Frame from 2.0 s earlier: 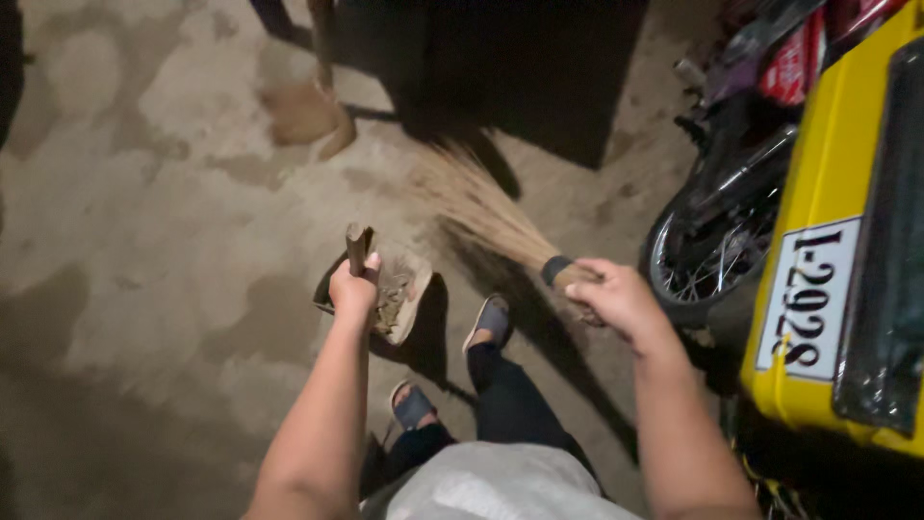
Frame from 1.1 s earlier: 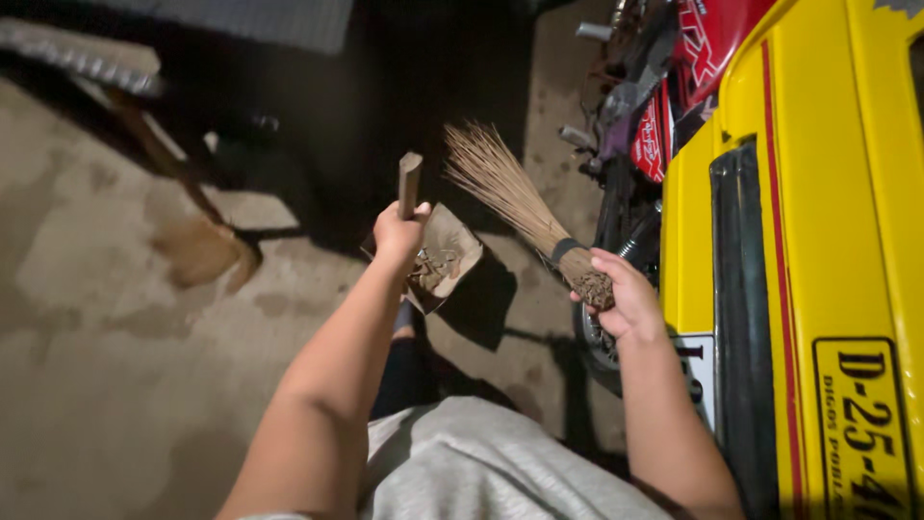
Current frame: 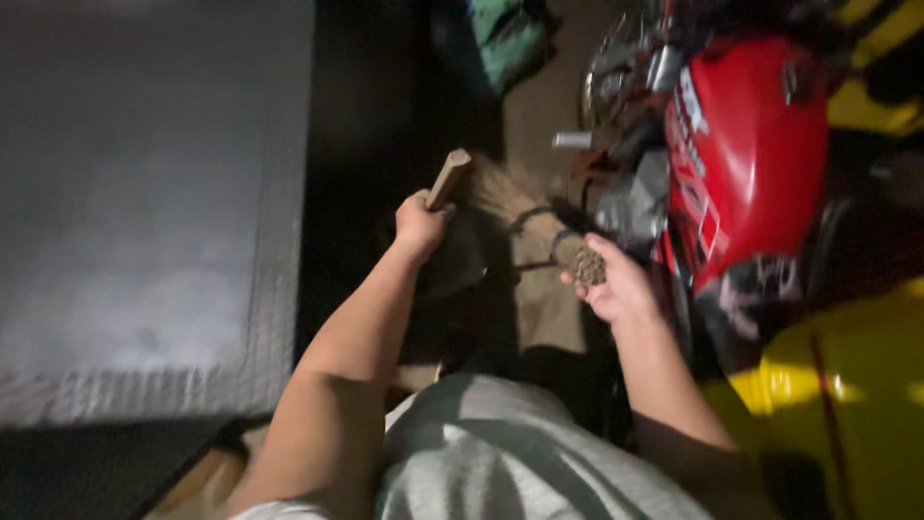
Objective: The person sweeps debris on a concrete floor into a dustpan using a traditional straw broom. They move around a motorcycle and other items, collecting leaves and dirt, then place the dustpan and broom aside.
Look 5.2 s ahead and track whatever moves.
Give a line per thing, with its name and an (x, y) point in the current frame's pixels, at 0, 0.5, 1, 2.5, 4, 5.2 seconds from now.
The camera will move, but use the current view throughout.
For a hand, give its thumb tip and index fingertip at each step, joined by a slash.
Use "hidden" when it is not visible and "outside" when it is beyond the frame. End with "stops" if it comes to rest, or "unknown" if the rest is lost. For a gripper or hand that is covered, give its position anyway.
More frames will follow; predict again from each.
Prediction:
stiff stick broom with black band: (534, 221) (513, 106) (480, 0) (316, 99) hidden hidden
dustpan with wooden handle: (448, 231) (436, 142) (399, 65) (341, 140) (338, 2) hidden
left hand: (452, 208)/(443, 205) (438, 111)/(428, 104) (397, 39)/(388, 37) (354, 152)/(329, 154) (296, 181)/(267, 180) (354, 400)/(334, 420)
right hand: (595, 238)/(586, 237) (558, 108)/(557, 106) outside (317, 101)/(296, 74) (334, 94)/(279, 44) (292, 356)/(227, 379)

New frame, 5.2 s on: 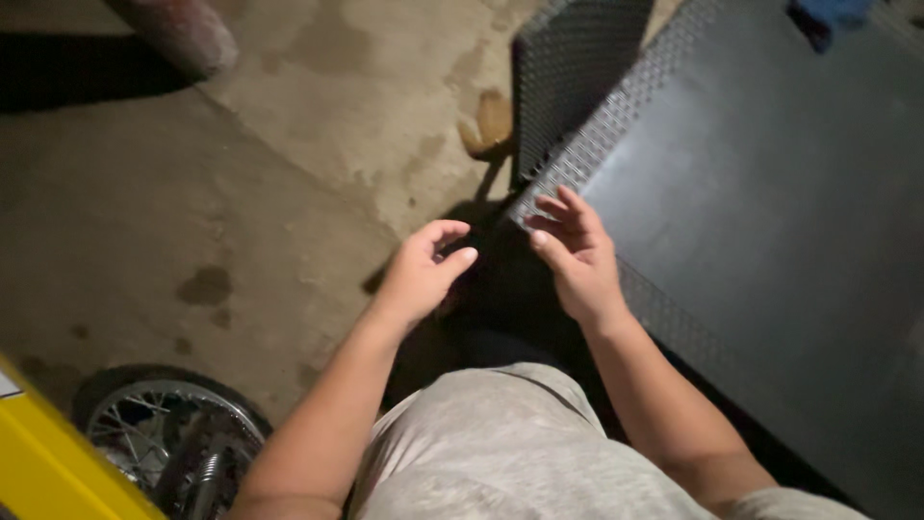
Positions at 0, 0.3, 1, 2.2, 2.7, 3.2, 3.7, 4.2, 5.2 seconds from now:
soft grass broom with yellow handle: (494, 130) (494, 130) (494, 130) (522, 98) (524, 118) (542, 41) (469, 82) (230, 75) (320, 58)
left hand: (471, 254)/(468, 230) (423, 178)/(418, 159) (370, 38)/(385, 51) outside outside/(428, 5) outside (336, 31)/(339, 41) (272, 80)/(283, 90) (314, 102)/(327, 114)
right hand: (540, 239)/(558, 189) (471, 162)/(480, 115) (410, 73)/(430, 51) (535, 83)/(544, 90) (568, 119)/(578, 127) (573, 84)/(582, 93) (424, 114)/(434, 114) (252, 86)/(262, 91) (280, 86)/(298, 84)

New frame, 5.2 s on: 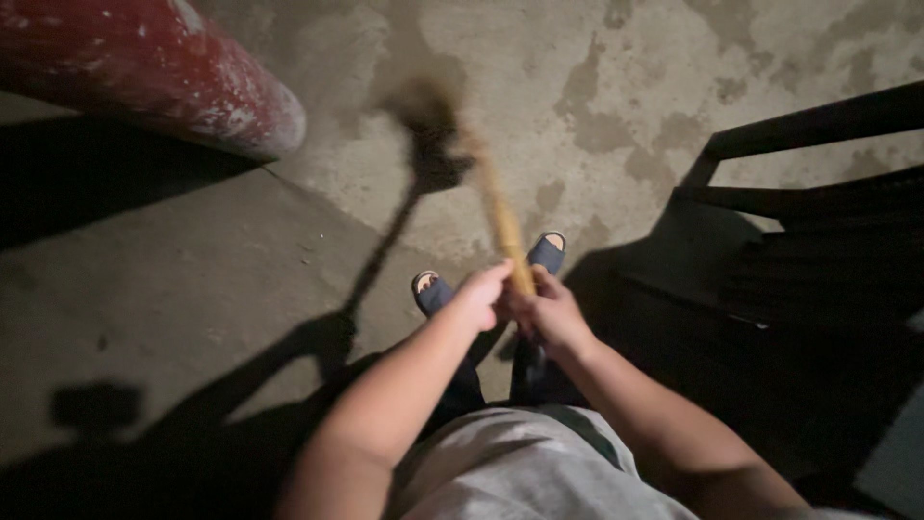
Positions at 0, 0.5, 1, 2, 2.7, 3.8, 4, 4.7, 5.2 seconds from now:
soft grass broom with yellow handle: (484, 181) (474, 221) (505, 142) outside outside outside outside outside outside
left hand: (509, 261)/(521, 269) (481, 257)/(483, 273) (518, 215)/(524, 230) (438, 76)/(448, 85) (485, 27)/(495, 37) outside outside outside outside
right hand: (517, 299)/(515, 271) (482, 270)/(478, 273) (507, 230)/(499, 221) (434, 72)/(428, 75) (477, 29)/(483, 22) (576, 0)/(576, 5) outside/(509, 4) outside outside

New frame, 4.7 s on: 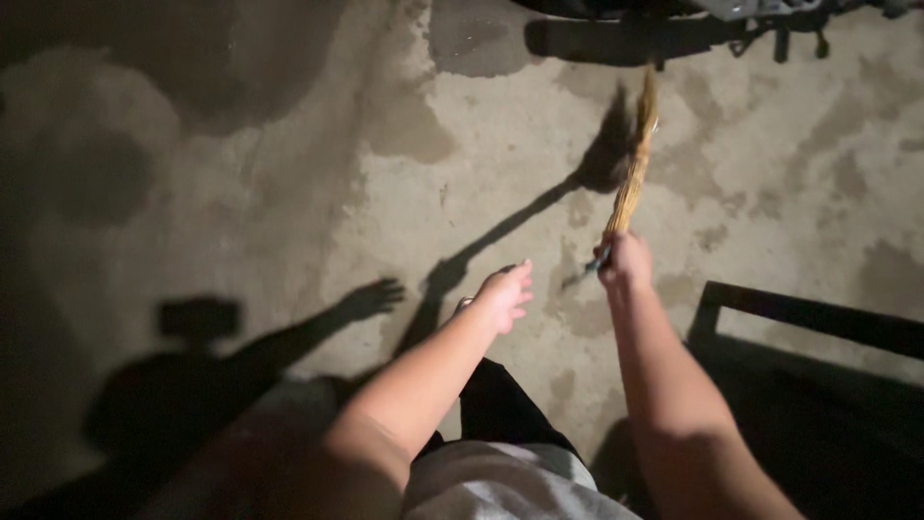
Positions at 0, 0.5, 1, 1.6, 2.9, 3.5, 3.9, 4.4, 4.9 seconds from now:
soft grass broom with yellow handle: (635, 170) (367, 241) (362, 197) (344, 251) (404, 328) (434, 345) (719, 368) (523, 323) (669, 238)
left hand: (529, 264)/(526, 271) (405, 279)/(422, 286) (376, 271)/(391, 276) (412, 338)/(421, 335) (422, 402)/(434, 401) (468, 415)/(481, 416) (547, 404)/(545, 394) (537, 375)/(523, 374) (530, 305)/(523, 310)
right hand: (609, 234)/(606, 231) (408, 296)/(411, 278) (353, 293)/(362, 275) (409, 378)/(413, 345) (416, 443)/(417, 420) (480, 459)/(483, 430) (654, 413)/(661, 404) (544, 401)/(542, 394) (627, 309)/(629, 305)

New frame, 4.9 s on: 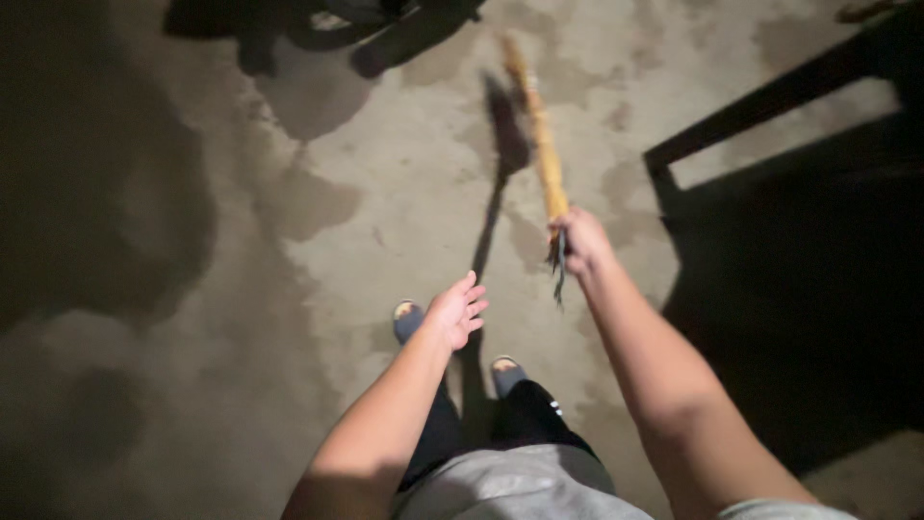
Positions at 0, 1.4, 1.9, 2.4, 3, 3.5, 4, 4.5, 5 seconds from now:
soft grass broom with yellow handle: (541, 142) (265, 181) (223, 85) outside outside outside (101, 33) (331, 33) (471, 62)
left hand: (472, 275)/(477, 283) (395, 195)/(408, 199) (348, 117)/(355, 125) (198, 27)/(222, 41) (144, 65)/(188, 90) (140, 47)/(188, 72) (210, 68)/(228, 91) (378, 91)/(386, 104) (459, 155)/(455, 150)
right hand: (553, 222)/(554, 218) (399, 204)/(387, 197) (349, 134)/(335, 121) (205, 16)/outside (163, 21)/(172, 16) (172, 11)/(178, 6) (181, 54)/(181, 49) (345, 97)/(360, 80) (421, 168)/(426, 155)

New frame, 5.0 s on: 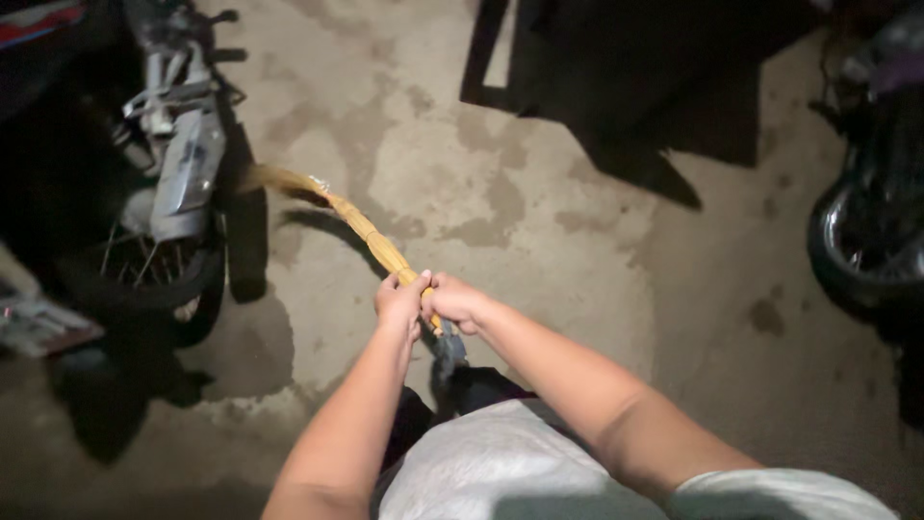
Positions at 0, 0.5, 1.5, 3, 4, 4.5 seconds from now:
soft grass broom with yellow handle: (358, 224) (525, 270) (576, 89) (583, 128) (664, 214) (593, 202)
left hand: (425, 273)/(414, 272) (442, 277)/(438, 279) (523, 165)/(519, 179) (530, 188)/(526, 206) (567, 178)/(561, 197) (582, 244)/(576, 258)
right hand: (425, 312)/(413, 301) (520, 279)/(520, 279) (579, 123)/(571, 127) (561, 190)/(564, 183) (642, 233)/(642, 235) (586, 265)/(584, 267)

